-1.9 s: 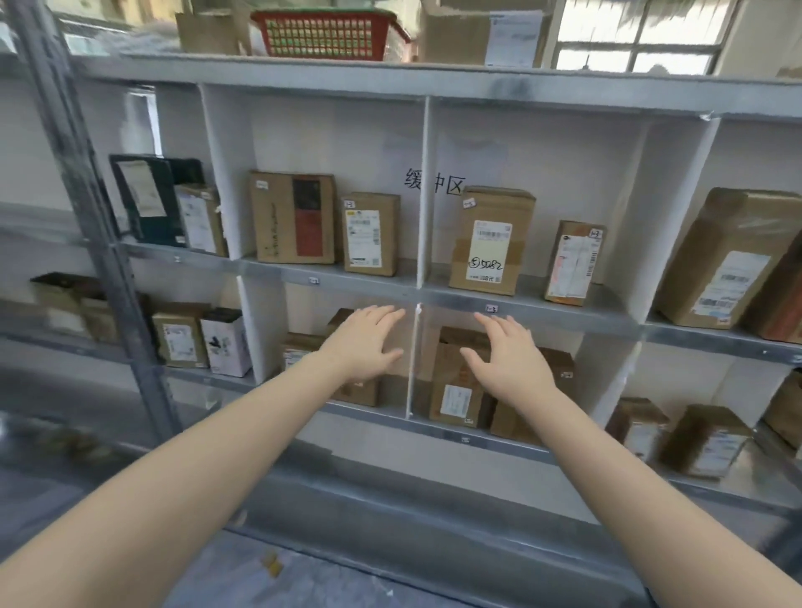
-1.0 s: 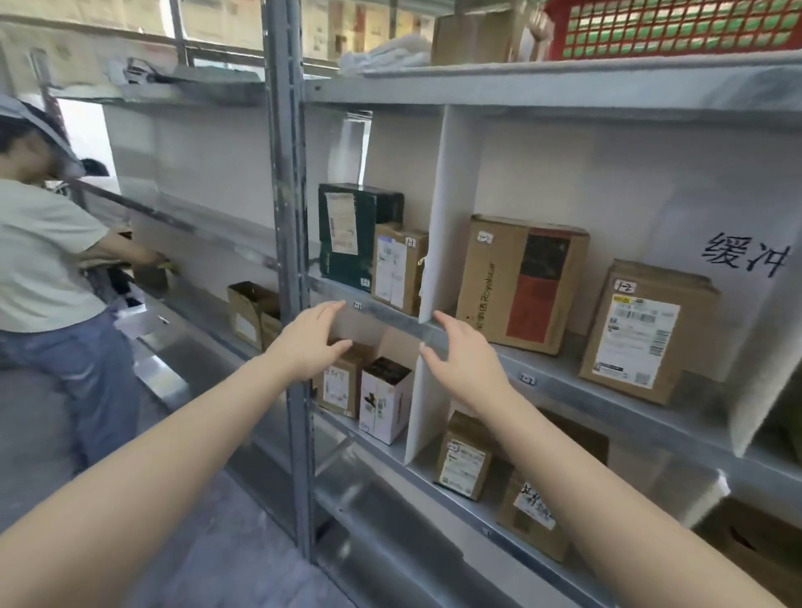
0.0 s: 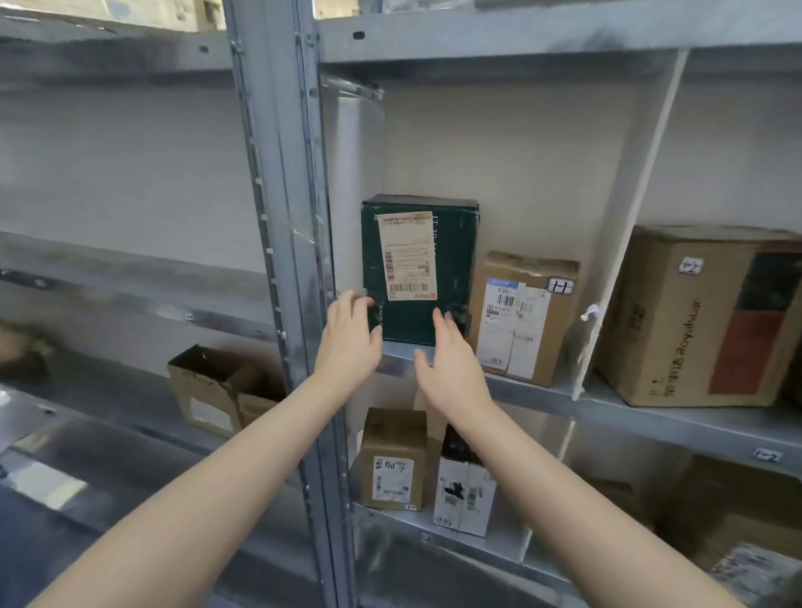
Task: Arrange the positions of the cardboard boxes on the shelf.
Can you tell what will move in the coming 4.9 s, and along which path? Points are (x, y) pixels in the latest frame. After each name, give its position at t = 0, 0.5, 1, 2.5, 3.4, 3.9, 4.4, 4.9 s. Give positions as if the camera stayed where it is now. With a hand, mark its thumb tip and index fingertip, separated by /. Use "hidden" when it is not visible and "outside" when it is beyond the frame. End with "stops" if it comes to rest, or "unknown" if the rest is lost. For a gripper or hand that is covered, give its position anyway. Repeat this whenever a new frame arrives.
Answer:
left hand: (377, 324)/(369, 299) (394, 333)/(390, 298) (478, 362)/(481, 321) (566, 400)/(564, 352) (700, 385)/(680, 328) (680, 390)/(665, 334) (713, 397)/(694, 344) outside
right hand: (417, 346)/(438, 304) (426, 352)/(437, 309) (534, 377)/(544, 336) (658, 423)/(659, 362) (752, 396)/(743, 345) (761, 393)/(750, 347) (791, 413)/(780, 361) outside

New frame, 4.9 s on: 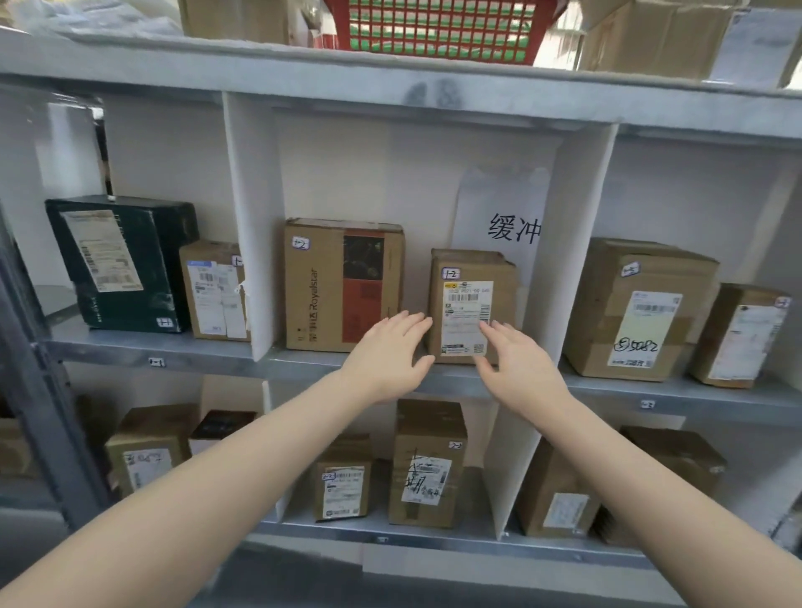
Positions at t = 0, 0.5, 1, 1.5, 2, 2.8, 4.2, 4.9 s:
left hand: (433, 349)/(430, 308) (441, 344)/(430, 311) (448, 339)/(431, 307) (512, 362)/(500, 328) (652, 384)/(630, 335) (621, 361)/(588, 324) (744, 379)/(716, 348) (741, 376)/(705, 347)
right hand: (475, 349)/(482, 312) (490, 350)/(492, 315) (488, 343)/(499, 309) (552, 366)/(554, 323) (725, 382)/(740, 343) (683, 360)/(686, 323) (773, 376)/(761, 340) (771, 378)/(765, 344)

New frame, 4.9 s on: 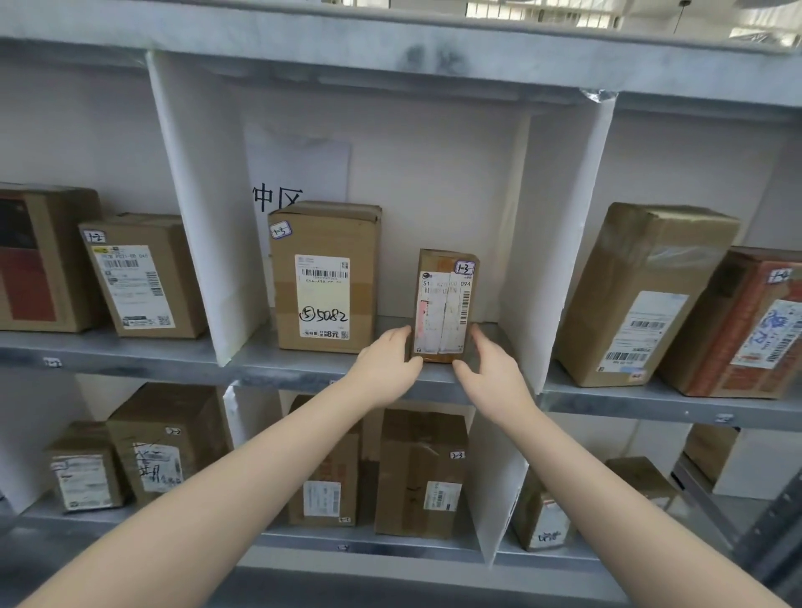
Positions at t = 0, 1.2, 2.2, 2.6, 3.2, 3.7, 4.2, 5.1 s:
left hand: (420, 352)/(409, 322) (656, 374)/(621, 315) (621, 361)/(579, 309) (658, 385)/(628, 335) (774, 381)/(730, 336) (751, 369)/(720, 333) (801, 414)/(757, 360) (673, 573)/(637, 525)
right hand: (454, 354)/(467, 318) (706, 374)/(715, 321) (660, 363)/(669, 321) (709, 389)/(719, 333) outside outside outside (722, 567)/(710, 514)

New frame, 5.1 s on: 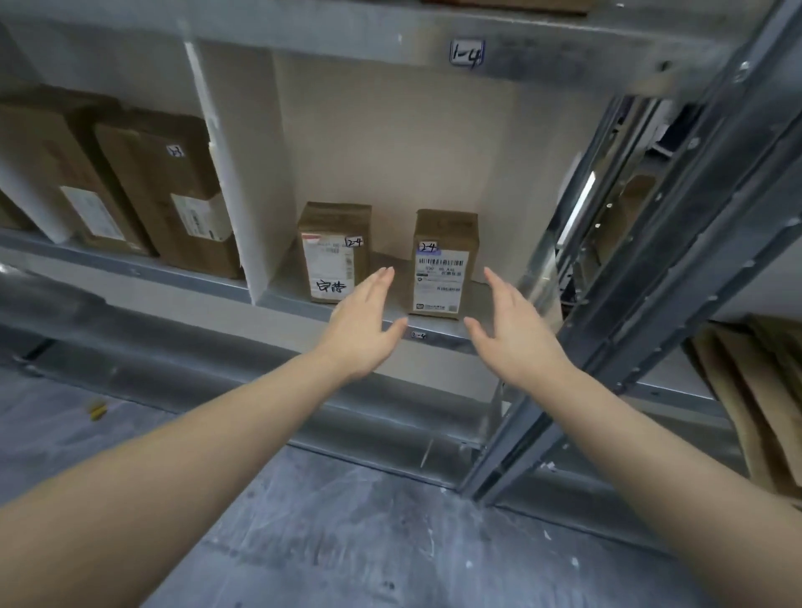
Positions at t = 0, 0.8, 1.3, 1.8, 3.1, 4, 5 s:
left hand: (405, 314)/(391, 264) (422, 311)/(410, 264) (347, 326)/(339, 286) (312, 305)/(304, 264) (90, 278)/(91, 232) (156, 249)/(158, 208) (39, 221)/(39, 183)
right hand: (464, 314)/(489, 261) (453, 306)/(469, 270) (402, 347)/(417, 311) (344, 303)/(364, 268) (131, 283)/(166, 241) (197, 250)/(221, 213) (90, 225)/(123, 193)

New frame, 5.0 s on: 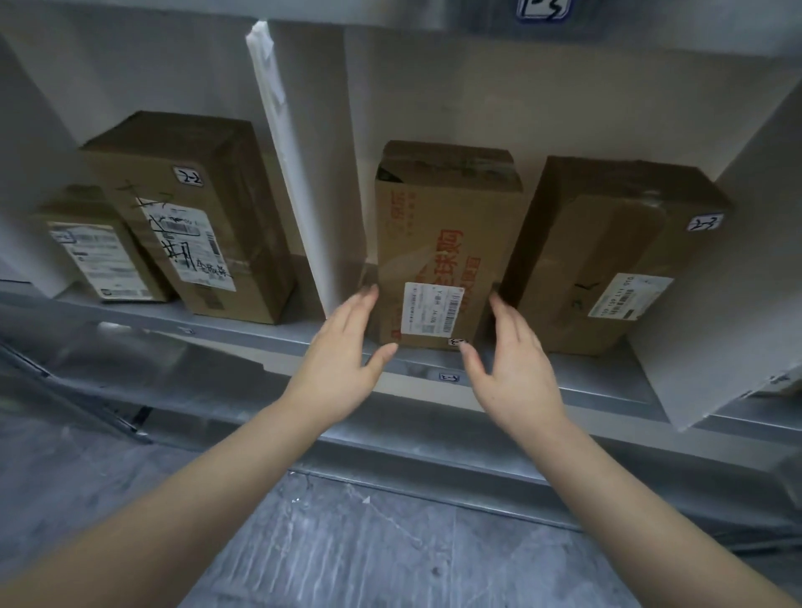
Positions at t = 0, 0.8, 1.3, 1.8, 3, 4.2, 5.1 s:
left hand: (394, 338)/(374, 279) (338, 368)/(328, 319) (158, 331)/(142, 278) (163, 298)/(152, 248) (38, 296)/(30, 251) outside outside
right hand: (462, 338)/(493, 287) (419, 372)/(433, 329) (195, 329)/(232, 268) (217, 291)/(262, 255) (103, 297)/(146, 259) (13, 306)/(59, 269) outside

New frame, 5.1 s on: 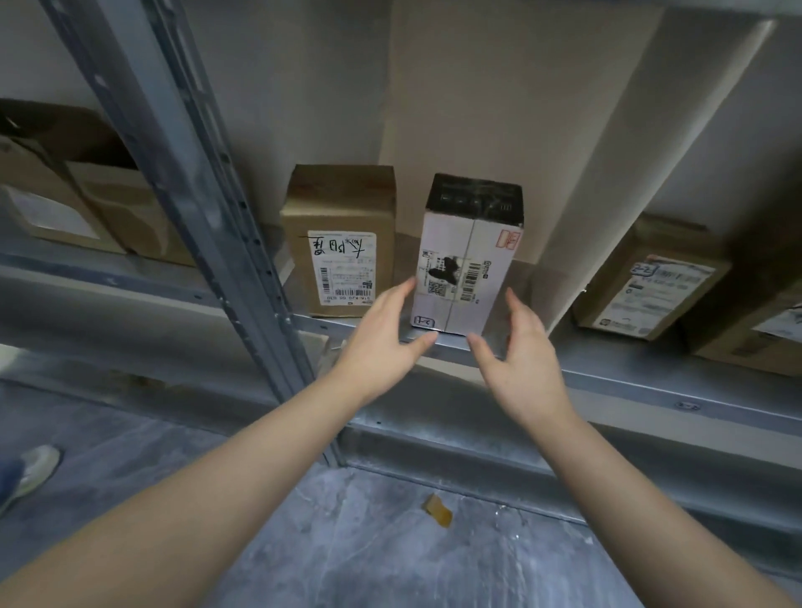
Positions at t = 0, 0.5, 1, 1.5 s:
left hand: (437, 329)/(414, 271) (439, 308)/(419, 261) (314, 316)/(284, 261) (340, 304)/(304, 243)
right hand: (470, 331)/(508, 283) (466, 316)/(493, 274) (372, 316)/(405, 263) (361, 299)/(399, 256)

